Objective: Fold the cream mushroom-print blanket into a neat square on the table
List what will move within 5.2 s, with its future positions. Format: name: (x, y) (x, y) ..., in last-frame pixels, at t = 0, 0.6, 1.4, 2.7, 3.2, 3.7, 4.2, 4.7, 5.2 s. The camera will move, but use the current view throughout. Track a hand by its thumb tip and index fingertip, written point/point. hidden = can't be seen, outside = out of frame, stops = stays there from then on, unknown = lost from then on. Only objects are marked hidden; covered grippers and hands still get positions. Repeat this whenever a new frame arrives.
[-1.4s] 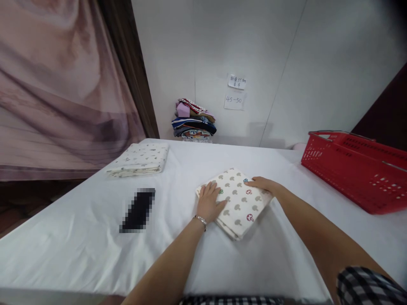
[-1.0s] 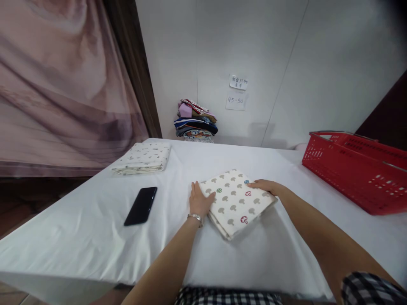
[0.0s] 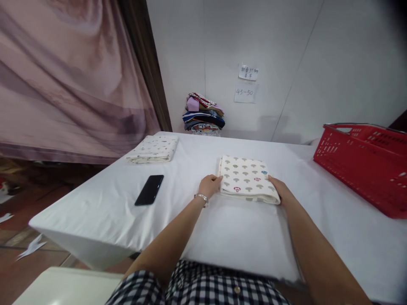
left hand: (221, 176)/(219, 183) (221, 181)/(216, 187) (223, 179)/(220, 185) (228, 185)/(223, 178) (228, 186)/(223, 179) (228, 184)/(222, 179) (228, 186)/(222, 176) (225, 187)/(221, 178) (223, 183)/(218, 175)

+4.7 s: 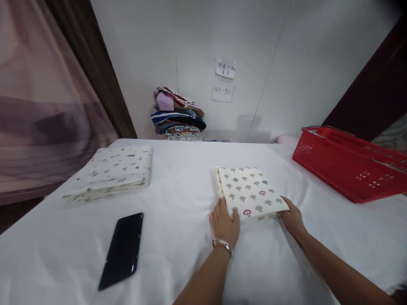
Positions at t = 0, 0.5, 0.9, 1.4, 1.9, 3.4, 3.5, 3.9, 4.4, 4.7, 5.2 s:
cream mushroom-print blanket: (249, 192) (250, 192) (249, 191) (251, 192) (249, 192) (236, 203) (232, 206) (233, 208) (234, 210) (240, 214) (242, 217)
left hand: (233, 210)/(224, 199) (231, 206)/(220, 195) (229, 206)/(217, 195) (229, 206)/(218, 196) (231, 207)/(221, 196) (214, 212)/(200, 194) (212, 224)/(197, 204) (214, 229)/(191, 208) (213, 227)/(196, 209) (224, 236)/(205, 220) (231, 253)/(213, 234)
right hand: (281, 207)/(277, 197) (280, 201)/(276, 191) (278, 207)/(273, 194) (278, 208)/(273, 194) (277, 206)/(273, 194) (267, 217)/(263, 206) (265, 221)/(262, 207) (269, 224)/(266, 209) (269, 221)/(260, 206) (276, 222)/(268, 208) (278, 222)/(269, 207)

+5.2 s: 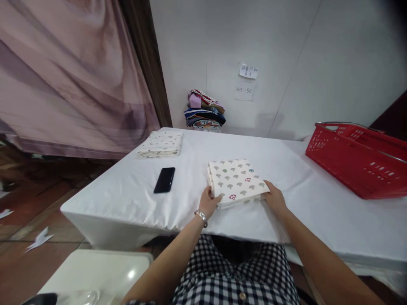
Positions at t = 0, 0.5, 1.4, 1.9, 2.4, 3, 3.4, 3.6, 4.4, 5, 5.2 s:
cream mushroom-print blanket: (236, 180) (236, 181) (236, 181) (237, 179) (244, 176) stops
left hand: (222, 196)/(213, 186) (218, 175)/(213, 178) (218, 176)/(208, 174) (221, 168)/(214, 167) (226, 171)/(215, 169) (221, 179)/(218, 175) (228, 187)/(232, 185) (227, 190)/(231, 186) (231, 185)/(230, 177) stops
right hand: (265, 191)/(261, 180) (263, 191)/(261, 182) (267, 181)/(261, 177) (259, 176)/(259, 170) (266, 182)/(266, 178) (271, 183)/(270, 180) (263, 197)/(258, 188) (262, 198)/(258, 189) (243, 184)/(241, 177) (221, 164)/(221, 158) (221, 164)/(221, 158)

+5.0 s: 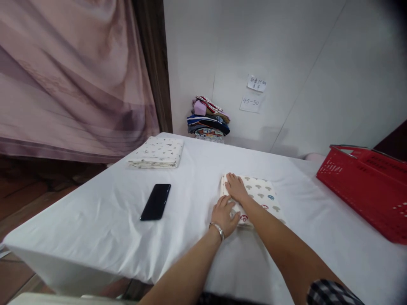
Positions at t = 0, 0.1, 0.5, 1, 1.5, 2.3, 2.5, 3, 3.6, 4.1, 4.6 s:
left hand: (239, 214)/(237, 204) (239, 213)/(237, 204) (230, 205)/(225, 193) (229, 206)/(225, 194) (229, 206)/(225, 194) (229, 205)/(225, 193) (228, 196)/(226, 193) (227, 186)/(224, 188) (227, 178)/(222, 179) (232, 193)/(227, 197) (230, 206)/(228, 207)
right hand: (227, 183)/(226, 175) (227, 183)/(226, 175) (260, 185)/(262, 179) (266, 183)/(265, 187) (264, 185)/(269, 180) (277, 224)/(279, 212) (281, 228)/(282, 216) stops

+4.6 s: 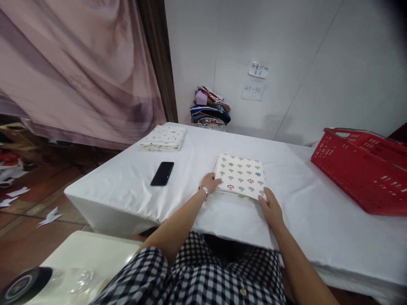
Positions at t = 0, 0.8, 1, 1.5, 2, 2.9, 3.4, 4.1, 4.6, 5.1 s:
left hand: (220, 179)/(219, 180) (213, 180)/(214, 176) (215, 180)/(215, 176) (215, 180)/(216, 176) (216, 172)/(215, 171) (222, 175)/(217, 177) (220, 172)/(217, 175) (221, 170)/(220, 174) (221, 166)/(219, 167) (221, 160)/(219, 162)
right hand: (260, 197)/(264, 188) (225, 192)/(225, 182) (226, 193)/(226, 182) (222, 191)/(222, 178) (220, 192)/(218, 181) stops

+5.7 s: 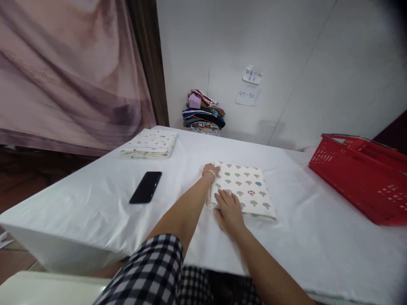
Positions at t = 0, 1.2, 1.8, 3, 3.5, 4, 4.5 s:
left hand: (219, 167)/(213, 168) (229, 183)/(228, 174) stops
right hand: (219, 209)/(214, 195) (275, 218)/(270, 210) (281, 217)/(273, 208) (274, 215)/(272, 212) (269, 208)/(269, 210) (275, 219)/(274, 221) (270, 198)/(265, 191)

